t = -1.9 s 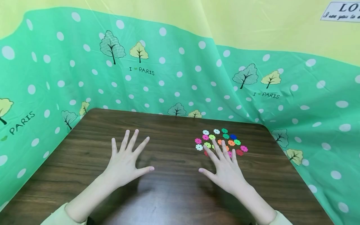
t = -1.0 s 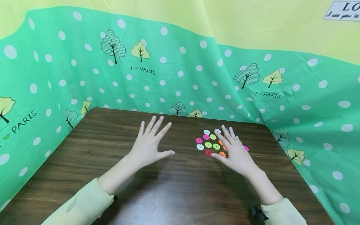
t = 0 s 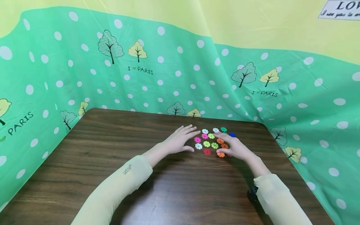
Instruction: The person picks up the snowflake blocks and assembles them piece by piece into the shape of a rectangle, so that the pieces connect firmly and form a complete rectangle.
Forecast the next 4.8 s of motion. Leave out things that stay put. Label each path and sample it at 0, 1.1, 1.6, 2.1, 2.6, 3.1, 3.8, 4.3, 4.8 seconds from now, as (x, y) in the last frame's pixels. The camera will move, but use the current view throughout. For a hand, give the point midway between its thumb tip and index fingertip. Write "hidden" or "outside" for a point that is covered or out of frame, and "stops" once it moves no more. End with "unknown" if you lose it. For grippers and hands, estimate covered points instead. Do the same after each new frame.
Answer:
white snowflake block: (199, 146) (198, 147) (197, 148) (193, 147) (186, 142) (177, 135) (174, 134) (173, 139) (174, 143)
yellow-green snowflake block: (215, 146) (214, 145) (214, 145) (214, 143) (212, 135) (208, 131) (192, 134) (185, 137) (183, 142)
left hand: (203, 142) (205, 148) (203, 149) (201, 146) (194, 140) (184, 134) (179, 134) (178, 139) (180, 142)
right hand: (221, 144) (219, 146) (219, 145) (219, 144) (218, 136) (213, 133) (197, 135) (190, 139) (188, 144)

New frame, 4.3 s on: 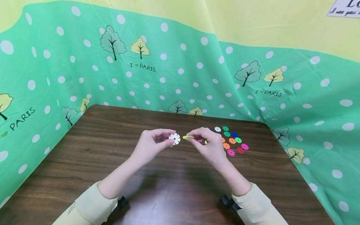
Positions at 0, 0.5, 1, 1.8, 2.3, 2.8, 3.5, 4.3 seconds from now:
white snowflake block: (175, 139) (176, 143) (176, 144) (175, 146) (174, 146) (169, 144) stops
yellow-green snowflake block: (188, 137) (186, 142) (184, 144) (182, 146) (181, 147) (177, 144) (173, 144) (175, 141)
left hand: (180, 138) (182, 142) (181, 143) (180, 144) (180, 145) (175, 143) (173, 143) (176, 141)
right hand: (193, 139) (191, 144) (189, 146) (187, 148) (186, 148) (194, 145) (205, 143) (213, 150)

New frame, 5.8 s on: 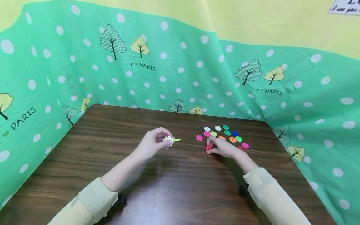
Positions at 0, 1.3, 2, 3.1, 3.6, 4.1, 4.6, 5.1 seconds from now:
yellow-green snowflake block: (176, 140) (177, 139) (180, 141) (179, 146) (174, 144) (171, 142) stops
red snowflake block: (208, 149) (199, 133) (188, 140) (187, 146) (182, 144) (179, 142) stops
left hand: (177, 141) (180, 139) (182, 140) (184, 147) (185, 146) (182, 143) stops
right hand: (213, 150) (204, 133) (192, 141) (190, 148) (195, 144) (211, 143) (220, 146) (222, 149)

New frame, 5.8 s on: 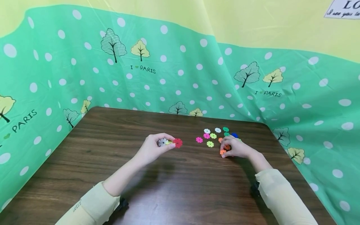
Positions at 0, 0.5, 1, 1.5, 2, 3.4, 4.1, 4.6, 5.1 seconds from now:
red snowflake block: (178, 143) (178, 143) (178, 142) (181, 140) (182, 140) (179, 147) (172, 144) stops
orange snowflake block: (223, 152) (221, 146) (211, 137) (202, 135) (193, 139) (187, 149) (179, 146) stops
left hand: (180, 144) (180, 144) (181, 142) (184, 140) (186, 140) (188, 148) (182, 147) stops
right hand: (227, 155) (224, 149) (214, 140) (205, 138) (197, 141) (191, 151) (202, 143) (209, 140) (206, 138)

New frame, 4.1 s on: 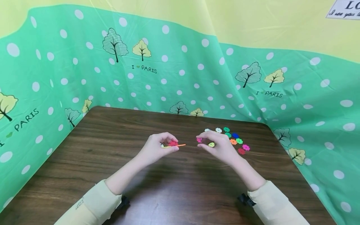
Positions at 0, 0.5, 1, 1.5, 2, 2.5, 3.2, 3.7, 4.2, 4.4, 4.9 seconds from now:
orange snowflake block: (181, 146) (179, 146) (178, 145) (179, 145) (179, 144) (178, 143) (178, 137) (179, 140) (180, 143) (180, 144) (180, 146)
pink snowflake block: (200, 140) (200, 140) (200, 140) (200, 140) (200, 139) (202, 136) (197, 134) (190, 139) (188, 142) (187, 143) (186, 146)
right hand: (202, 143) (210, 140) (207, 138) (205, 139) (205, 140) (206, 137) (200, 133) (194, 137) (191, 141) stops

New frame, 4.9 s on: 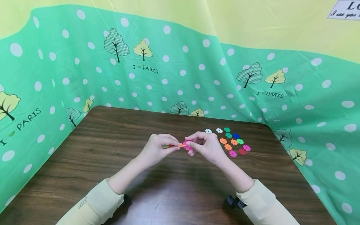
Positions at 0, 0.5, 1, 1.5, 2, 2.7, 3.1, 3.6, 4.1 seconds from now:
pink snowflake block: (187, 146) (184, 141) (182, 142) (182, 142) (182, 142) (182, 141) (182, 141) (183, 140) (185, 140)
yellow-green snowflake block: (211, 145) (211, 145) (211, 145) (211, 145) (211, 145) (212, 143) (211, 138) (211, 130) (205, 130)
left hand: (186, 149) (182, 146) (179, 145) (180, 146) (179, 146) (180, 145) (180, 145) (181, 144) (183, 143)
right hand: (191, 143) (200, 138) (213, 138) (217, 139) (217, 143) (218, 144) (217, 139) (217, 132) (211, 132)

